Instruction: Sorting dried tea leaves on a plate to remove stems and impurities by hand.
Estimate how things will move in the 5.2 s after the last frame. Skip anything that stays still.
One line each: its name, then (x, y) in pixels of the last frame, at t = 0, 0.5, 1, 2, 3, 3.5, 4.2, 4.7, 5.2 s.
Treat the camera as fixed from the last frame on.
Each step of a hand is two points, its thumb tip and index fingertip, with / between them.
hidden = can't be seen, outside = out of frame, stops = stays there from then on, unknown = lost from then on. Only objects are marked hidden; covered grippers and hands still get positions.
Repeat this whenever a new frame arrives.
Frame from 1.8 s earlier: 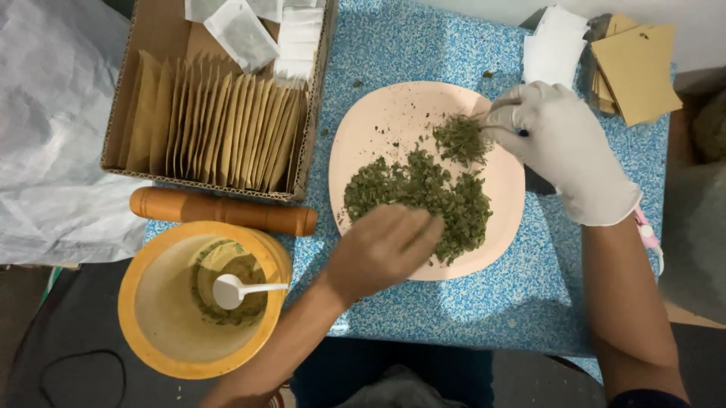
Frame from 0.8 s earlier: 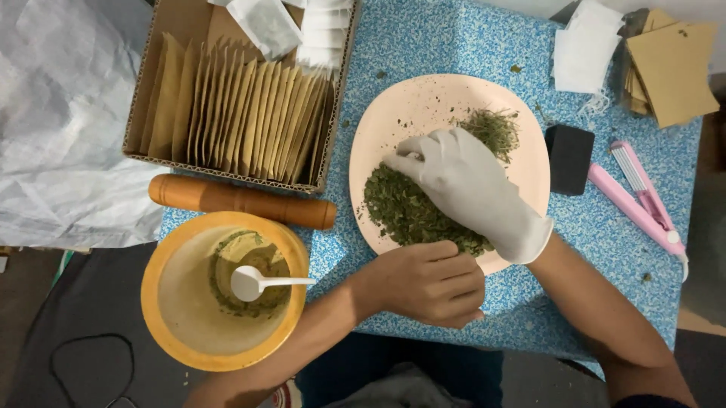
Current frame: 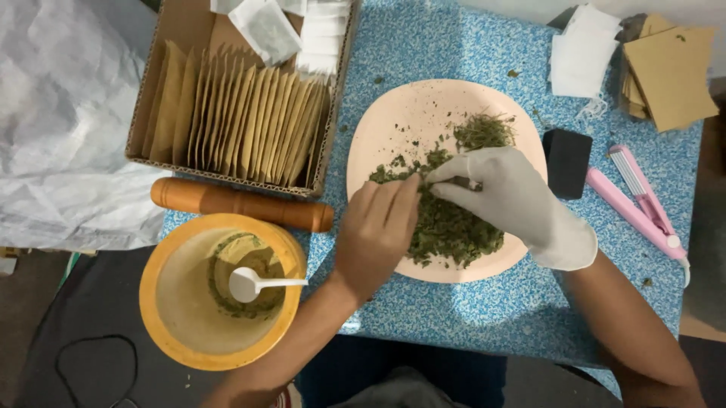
pile of dried green tea leaves: (440, 220) (445, 219) (447, 220) (446, 218) (452, 212) (452, 212) (431, 208) (443, 212) (443, 213)
left hand: (417, 195)/(422, 178) (426, 204)/(442, 190) (422, 200)/(429, 196) (429, 204)/(437, 201) (421, 199)/(425, 199) (424, 201)/(420, 195) (423, 195)/(398, 209) (440, 215)/(435, 209) (425, 206)/(428, 205)
right hand: (429, 188)/(431, 180) (436, 206)/(432, 195) (441, 206)/(436, 197) (441, 209)/(435, 201) (457, 194)/(458, 187) (514, 109)/(517, 86) (440, 230)/(424, 216) (451, 219)/(447, 209) (454, 229)/(447, 211)

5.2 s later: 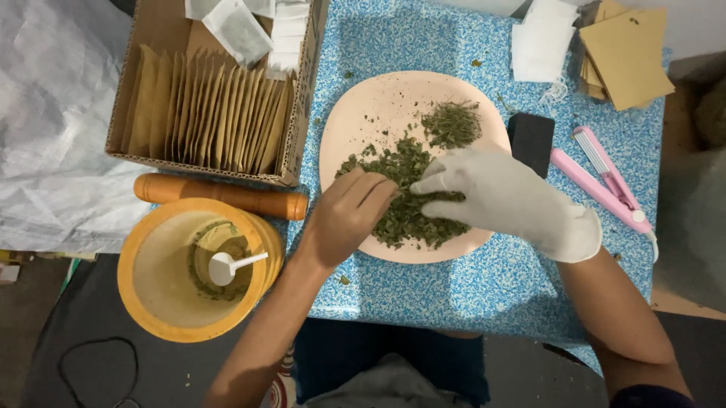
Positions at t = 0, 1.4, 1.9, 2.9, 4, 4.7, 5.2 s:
left hand: (393, 189)/(395, 189) (395, 186)/(395, 188) (378, 182)/(377, 186) (365, 176)/(377, 163) (395, 192)/(399, 194) (398, 200)/(404, 199) (400, 200)/(407, 195)
right hand: (420, 210)/(415, 193) (406, 195)/(403, 176) (444, 137)/(450, 132) (391, 189)/(391, 183) (409, 195)/(408, 188) (419, 205)/(423, 192) (414, 197)/(421, 193)

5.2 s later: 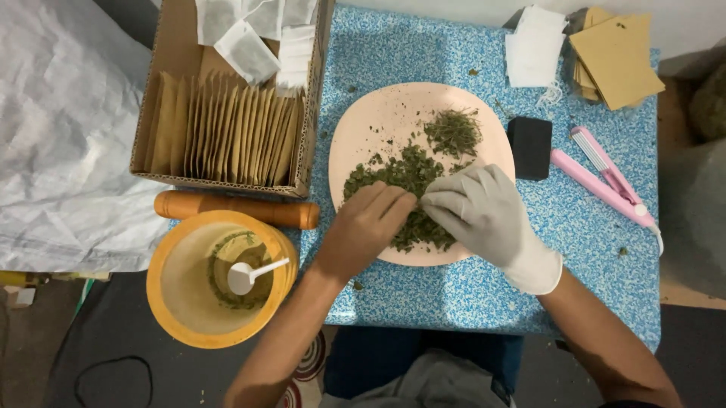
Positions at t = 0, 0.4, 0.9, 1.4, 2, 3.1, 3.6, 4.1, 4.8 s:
pile of dried green tea leaves: (411, 193) (421, 203) (421, 203) (418, 204) (409, 193) (409, 192) (409, 193) (409, 194) (424, 208)
left hand: (409, 205)/(415, 200) (404, 196)/(400, 198) (393, 189)/(401, 183) (395, 199)/(398, 194) (421, 223)/(414, 217) (426, 226)/(421, 223) (430, 227)/(421, 228) (424, 221)/(424, 226) (397, 198)/(412, 190)
right hand: (422, 202)/(429, 197) (435, 192)/(441, 185) (484, 135)/(492, 125) (428, 207)/(431, 193) (420, 218)/(423, 202) (416, 226)/(423, 220) (418, 226)/(423, 221) (418, 225)/(421, 216) (471, 125)/(482, 122)

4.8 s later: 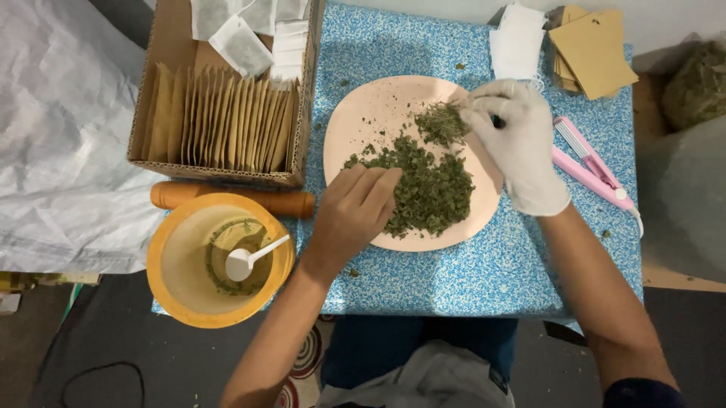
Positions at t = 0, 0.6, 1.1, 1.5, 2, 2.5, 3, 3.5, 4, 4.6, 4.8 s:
pile of dried green tea leaves: (417, 189) (399, 191) (398, 190) (395, 190) (399, 189) (417, 194) (419, 196) (430, 193) (426, 192) (417, 190) (419, 189)
left hand: (391, 181)/(405, 173) (379, 177)/(395, 165) (382, 168)/(369, 152) (407, 187)/(375, 142) (403, 189)/(366, 131) (417, 199)/(375, 132) (414, 203)/(388, 141) (425, 225)/(417, 174) (428, 225)/(421, 178) (430, 227)/(418, 191) (430, 228)/(425, 188)
right hand: (460, 113)/(470, 110) (376, 222)/(384, 159) (375, 209)/(382, 150) (380, 207)/(369, 150) (380, 195)/(363, 139) (424, 230)/(447, 178) (437, 214)/(456, 164) (474, 161)/(448, 140) (465, 156)/(433, 151) (448, 188)/(432, 190) (450, 186)/(441, 182)

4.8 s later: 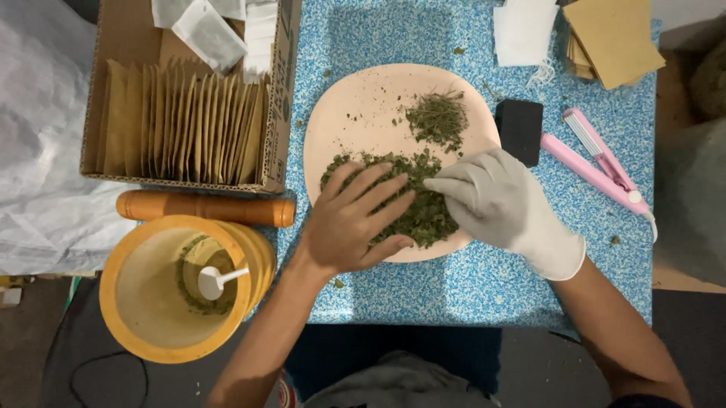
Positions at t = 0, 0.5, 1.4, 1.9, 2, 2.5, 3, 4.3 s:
left hand: (417, 243)/(414, 196) (416, 234)/(410, 197) (390, 201)/(391, 193) (388, 195)/(385, 199) (387, 191)/(385, 197) (390, 193)/(386, 200) (401, 212)/(383, 205) (405, 215)/(405, 212)
right hand: (443, 191)/(433, 187) (428, 196)/(430, 184) (403, 191)/(408, 186) (407, 195)/(412, 191) (407, 199)/(411, 195) (415, 191)/(421, 191) (463, 92)/(462, 60) (413, 214)/(421, 208)

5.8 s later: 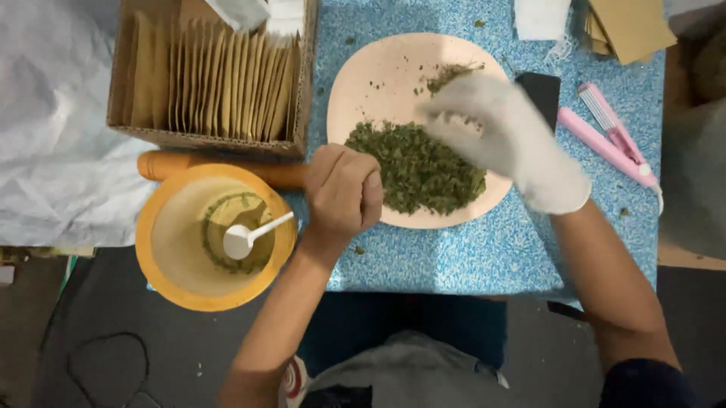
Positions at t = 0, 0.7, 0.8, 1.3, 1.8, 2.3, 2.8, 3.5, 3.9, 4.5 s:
pile of dried green tea leaves: (416, 169) (398, 168) (400, 169) (419, 168) (419, 166) (431, 164) (431, 164) (425, 164) (420, 164) (407, 156)
left hand: (373, 176)/(377, 175) (370, 173)/(381, 166) (377, 166)/(381, 163) (411, 149)/(409, 153) (418, 158)/(411, 156) (409, 148)/(405, 147) (405, 147)/(396, 154) (400, 144)/(389, 157) (401, 143)/(389, 158) (365, 137)/(372, 144)
right hand: (425, 124)/(416, 115) (384, 165)/(394, 160) (387, 163)/(393, 159) (410, 158)/(413, 150) (409, 168)/(409, 144) (460, 94)/(463, 95) (506, 81)/(506, 81) (454, 149)/(433, 129) (450, 157)/(430, 133) (412, 163)/(405, 122)

